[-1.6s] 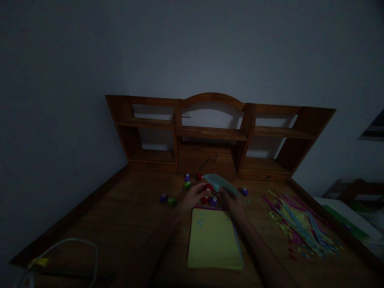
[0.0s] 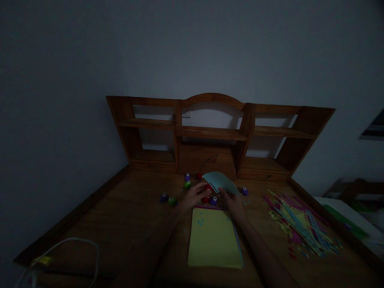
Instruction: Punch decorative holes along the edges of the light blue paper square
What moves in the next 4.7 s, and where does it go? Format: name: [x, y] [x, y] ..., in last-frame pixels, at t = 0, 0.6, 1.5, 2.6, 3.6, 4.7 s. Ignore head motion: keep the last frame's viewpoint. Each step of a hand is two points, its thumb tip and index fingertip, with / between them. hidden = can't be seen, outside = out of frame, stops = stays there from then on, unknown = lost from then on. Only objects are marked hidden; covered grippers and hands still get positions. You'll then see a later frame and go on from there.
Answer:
right hand: [222, 188]/[219, 192] [221, 190]/[218, 193] [218, 191]/[218, 200] [217, 192]/[219, 202] [216, 193]/[217, 198] [220, 190]/[219, 196]

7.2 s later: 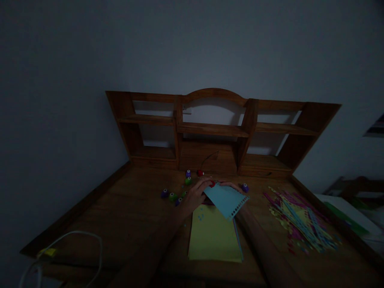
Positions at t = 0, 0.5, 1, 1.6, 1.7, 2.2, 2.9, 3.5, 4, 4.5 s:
red craft punch: [211, 184] [209, 186] [209, 188] [200, 186] [199, 186] [200, 187] [199, 187] [198, 187] stops
left hand: [204, 193]/[214, 184] [212, 192]/[212, 181] [215, 192]/[212, 181] [205, 182]/[206, 183] [204, 183]/[206, 181] [211, 188]/[211, 188] [210, 186]/[210, 185] [206, 183]/[208, 184] stops

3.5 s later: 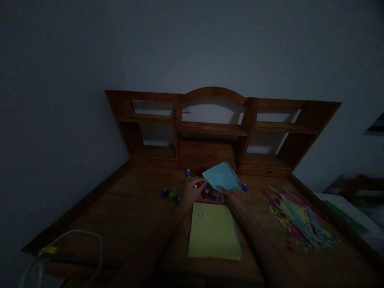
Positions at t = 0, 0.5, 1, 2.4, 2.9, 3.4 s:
right hand: [219, 186]/[220, 189] [221, 186]/[223, 180] [221, 185]/[223, 177] [215, 192]/[217, 181] [216, 191]/[219, 179] [216, 190]/[221, 178]

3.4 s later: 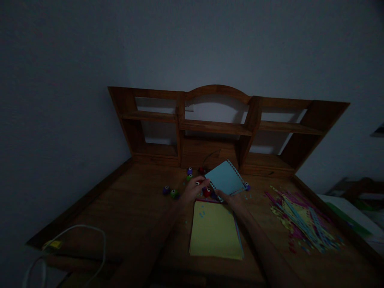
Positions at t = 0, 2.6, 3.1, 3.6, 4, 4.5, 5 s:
red craft punch: [200, 183] [205, 191] [203, 187] [199, 184] [198, 183] [194, 177] [203, 180]
left hand: [209, 180]/[209, 185] [217, 194]/[216, 197] [214, 187]/[214, 189] [210, 181]/[209, 183] [211, 182]/[209, 184] [195, 171]/[199, 169] [210, 185]/[207, 174]

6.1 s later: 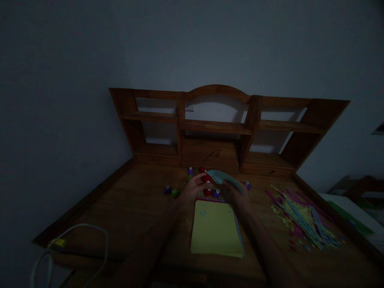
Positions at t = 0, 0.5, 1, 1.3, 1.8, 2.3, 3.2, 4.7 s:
left hand: [212, 185]/[211, 175] [211, 185]/[210, 176] [210, 181]/[210, 175] stops
right hand: [226, 183]/[224, 182] [226, 183]/[224, 182] [224, 184]/[223, 186] [222, 185]/[222, 182] [222, 185]/[222, 180] [221, 185]/[221, 181] stops

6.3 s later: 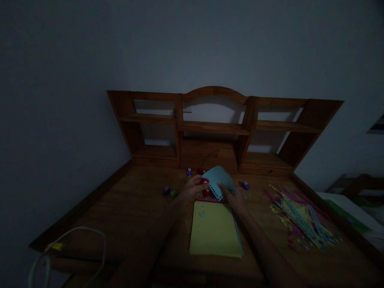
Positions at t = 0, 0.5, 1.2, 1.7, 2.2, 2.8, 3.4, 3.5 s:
light blue paper square: [218, 181] [219, 179] [221, 187] [212, 177] [220, 179] [222, 168] stops
left hand: [210, 184]/[208, 180] [210, 187]/[208, 180] [209, 188]/[215, 178] [210, 188]/[215, 179] [205, 181]/[206, 171] [207, 181]/[207, 172] [209, 184]/[209, 175] [208, 183]/[209, 175]
right hand: [221, 185]/[223, 192] [221, 184]/[221, 187] [221, 192]/[214, 185] [224, 193]/[216, 184] [225, 192]/[218, 183] stops

